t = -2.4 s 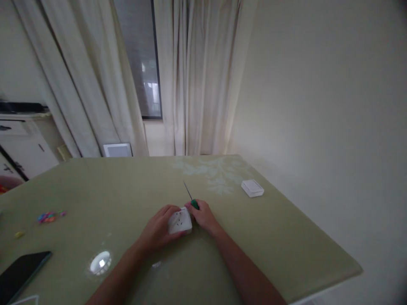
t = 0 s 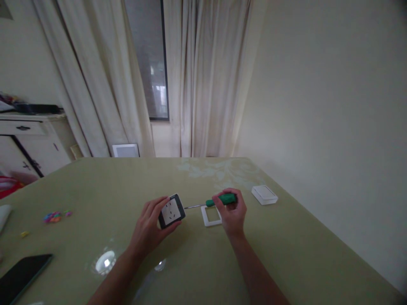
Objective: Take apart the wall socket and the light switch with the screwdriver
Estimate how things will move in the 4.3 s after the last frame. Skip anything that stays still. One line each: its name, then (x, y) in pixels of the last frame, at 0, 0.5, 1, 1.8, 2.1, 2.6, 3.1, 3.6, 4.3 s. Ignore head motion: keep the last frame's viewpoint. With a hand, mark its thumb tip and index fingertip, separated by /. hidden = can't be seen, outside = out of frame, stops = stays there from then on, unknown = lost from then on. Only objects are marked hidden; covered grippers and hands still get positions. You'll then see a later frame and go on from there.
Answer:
square wall socket: (170, 212) (172, 213) (173, 214) (175, 218) (177, 223) (179, 233) (189, 242) (188, 236) (188, 234)
green-handled screwdriver: (211, 202) (208, 205) (207, 205) (204, 209) (204, 207) (195, 203) (197, 203) (197, 198) (199, 201)
left hand: (176, 217)/(170, 198) (178, 220)/(173, 200) (177, 220)/(173, 201) (177, 225)/(176, 206) (180, 230)/(178, 209) (180, 247)/(186, 220) (188, 256)/(193, 223) (191, 248)/(192, 220) (191, 247)/(192, 219)
right hand: (215, 195)/(225, 193) (210, 199)/(218, 197) (209, 201)/(216, 199) (212, 204)/(212, 204) (209, 197)/(209, 199) (189, 191)/(195, 193) (190, 193)/(194, 197) (192, 197)/(193, 200) (199, 193)/(201, 196)

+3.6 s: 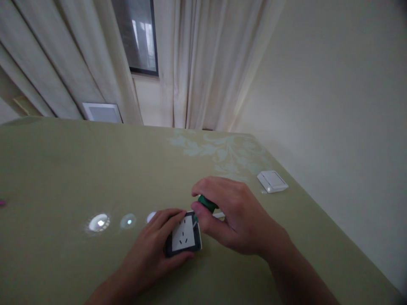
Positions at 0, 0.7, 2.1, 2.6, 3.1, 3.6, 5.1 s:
green-handled screwdriver: (202, 206) (205, 210) (204, 213) (206, 214) (206, 215) (204, 215) (206, 211)
right hand: (194, 205)/(195, 206) (205, 196)/(209, 200) (194, 205)/(209, 203) (201, 210)/(206, 206) (202, 213)/(201, 207) (199, 214)/(203, 211) (202, 202)/(202, 188)

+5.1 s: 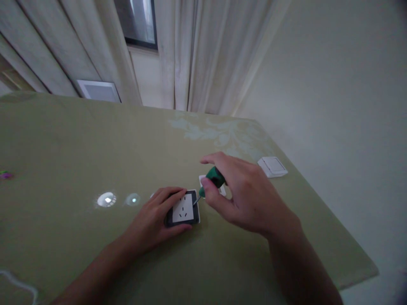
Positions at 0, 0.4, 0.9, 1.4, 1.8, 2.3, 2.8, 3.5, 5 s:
square wall socket: (183, 208) (183, 208) (184, 207) (184, 209) (184, 214) (183, 213) (183, 215) (184, 216) (183, 219)
green-handled screwdriver: (207, 187) (208, 185) (211, 187) (205, 192) (203, 182) (193, 177) (198, 183) (188, 176) (187, 188)
left hand: (186, 221)/(189, 192) (186, 221)/(189, 192) (186, 221)/(189, 191) (183, 206)/(190, 192) (197, 194)/(195, 202) (197, 197)/(194, 198) (198, 197)/(194, 199) (195, 197)/(191, 199) (182, 230)/(183, 199)
right hand: (203, 179)/(203, 166) (205, 177)/(210, 175) (208, 174)/(214, 177) (205, 185)/(194, 178) (201, 187)/(187, 165) (189, 187)/(185, 164) (187, 188)/(184, 160) (182, 188)/(183, 161) (176, 190)/(170, 170)

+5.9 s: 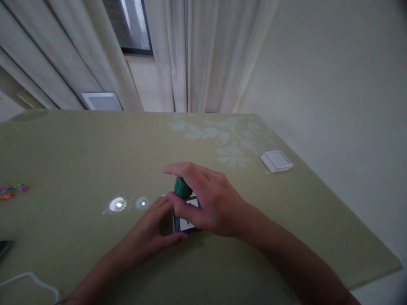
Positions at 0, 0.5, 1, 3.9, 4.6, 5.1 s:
square wall socket: (186, 222) (186, 225) (191, 226) hidden (193, 217) (191, 227)
green-handled screwdriver: (182, 191) (177, 196) (183, 200) (181, 217) (193, 191) (184, 200)
left hand: (186, 232)/(187, 204) (185, 233)/(184, 213) (187, 233)/(188, 217) unknown
right hand: (172, 196)/(162, 176) (163, 200)/(165, 190) (162, 202)/(171, 194) (176, 220)/(170, 214) (178, 191)/(189, 188) (161, 219)/(163, 196)

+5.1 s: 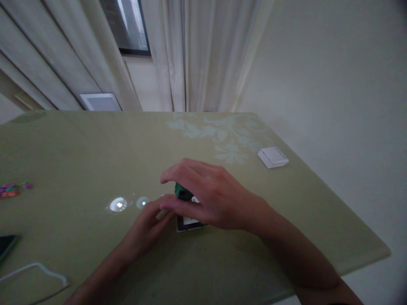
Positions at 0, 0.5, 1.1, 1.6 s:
right hand: (162, 207)/(163, 187) (161, 206)/(153, 173) stops

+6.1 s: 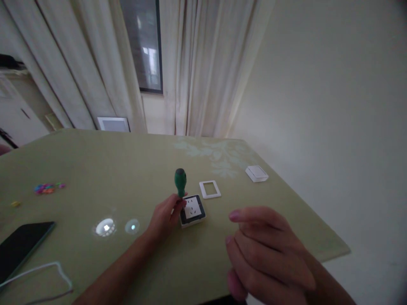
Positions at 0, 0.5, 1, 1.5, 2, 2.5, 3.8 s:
square wall socket: (192, 209) (192, 209) (192, 209) (192, 209) (192, 213) (190, 221) (184, 211)
green-handled screwdriver: (181, 188) (177, 188) (174, 193) (185, 183) (216, 166) (221, 167) (218, 189)
left hand: (182, 202)/(187, 196) (181, 201)/(185, 195) (180, 203)/(182, 204) (182, 204)/(185, 203) (189, 228)/(192, 205) (185, 236)/(194, 209) (181, 225)/(187, 198)

